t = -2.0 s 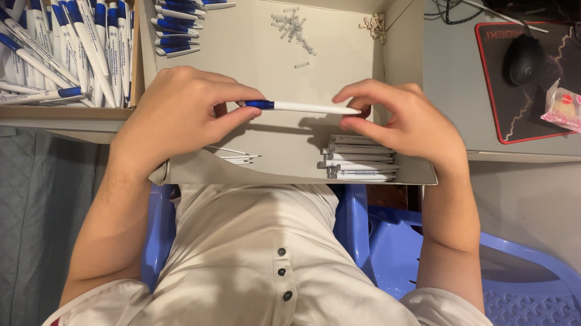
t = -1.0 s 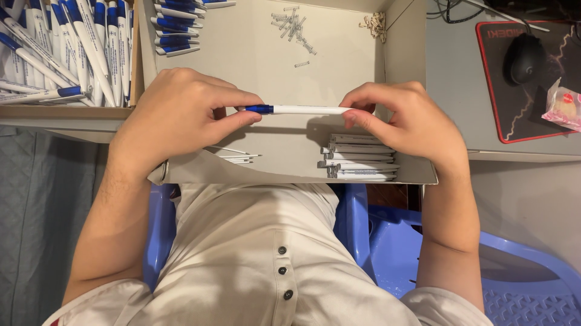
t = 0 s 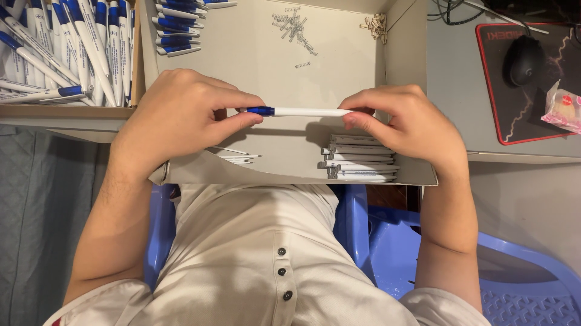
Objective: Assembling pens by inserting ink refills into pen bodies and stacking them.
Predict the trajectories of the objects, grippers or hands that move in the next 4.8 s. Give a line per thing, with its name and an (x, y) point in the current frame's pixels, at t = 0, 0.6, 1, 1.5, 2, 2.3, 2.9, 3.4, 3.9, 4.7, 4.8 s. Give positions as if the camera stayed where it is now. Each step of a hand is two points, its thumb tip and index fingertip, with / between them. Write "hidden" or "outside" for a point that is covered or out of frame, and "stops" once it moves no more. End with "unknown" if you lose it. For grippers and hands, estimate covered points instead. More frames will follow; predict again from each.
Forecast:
right hand: (349, 115)/(344, 115) (348, 118)/(345, 117) (347, 118)/(348, 123) (343, 124)/(348, 126) (340, 133)/(350, 133) (341, 131)/(357, 134) (340, 135)/(360, 135) (343, 128)/(368, 138) (343, 126)/(366, 140) (340, 135)/(342, 127) (341, 134)/(341, 122)

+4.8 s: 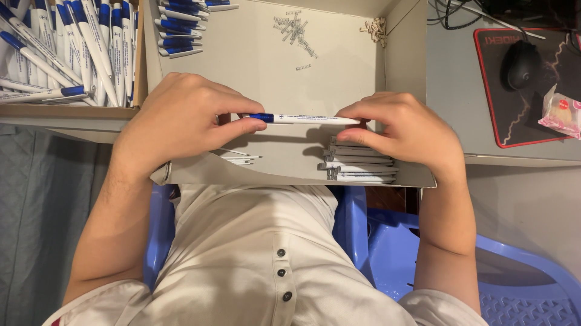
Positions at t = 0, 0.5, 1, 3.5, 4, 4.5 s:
right hand: (341, 136)/(341, 125) (342, 132)/(352, 137) (345, 126)/(360, 139) (345, 149)/(342, 142) (347, 154)/(345, 144) (346, 149)/(344, 145)

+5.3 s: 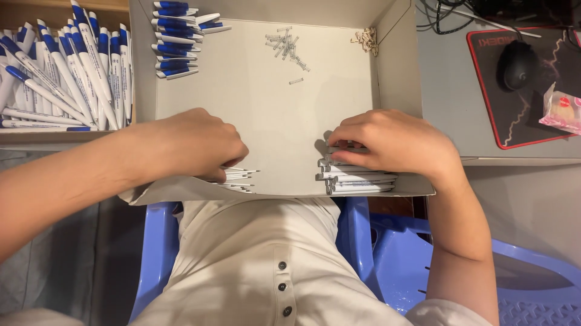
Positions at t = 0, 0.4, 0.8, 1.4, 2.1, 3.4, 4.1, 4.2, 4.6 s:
thin white ink refill: (234, 169) (235, 175) (260, 114) (277, 89) (280, 86) (294, 83) (328, 65) stops
left hand: (217, 176)/(216, 166) (222, 175)/(219, 173) (247, 114)/(243, 112) (256, 79)/(251, 83) (258, 80)/(253, 84) (276, 76)/(275, 75) (329, 65)/(320, 64) (328, 66)/(319, 65) (326, 69)/(314, 66)
right hand: (337, 155)/(340, 152) (337, 152)/(342, 149) (335, 151)/(337, 148) (334, 153)/(334, 146) (333, 153)/(336, 147) (333, 153)/(335, 147) (335, 150)/(329, 145) (336, 146)/(328, 143) (357, 92)/(356, 98)

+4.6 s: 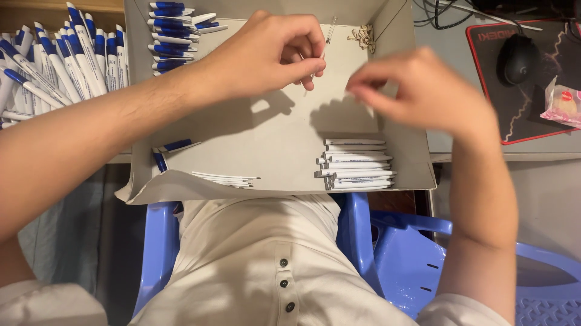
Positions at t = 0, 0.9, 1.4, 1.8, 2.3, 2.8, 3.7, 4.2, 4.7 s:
thin white ink refill: (320, 59) (311, 64) (306, 61) (303, 71) (297, 50) (287, 55) (292, 81) (290, 82) hidden
small metal spring: (330, 33) (328, 50) (316, 36) (312, 53) (305, 14) (294, 26) (303, 85) hidden hidden
white pen barrel: (355, 142) (355, 142) (355, 142) (355, 142) hidden hidden (337, 95) (325, 103) (326, 111)
left hand: (323, 66)/(311, 64) (312, 74)/(305, 71) (310, 71)/(300, 65) (309, 74)/(302, 65) (301, 60)/(288, 51) (292, 57)/(293, 12) (279, 78)/(283, 76) (280, 82)/(285, 80) (276, 74)/(270, 46)
right hand: (355, 90)/(354, 95) (358, 36)/(365, 41) (339, 44)/(358, 43) (326, 82)/(347, 81) (332, 133)/(345, 128) (333, 135)/(345, 130) (326, 92)/(328, 84) (306, 94)/(313, 84) (296, 89)/(295, 84)

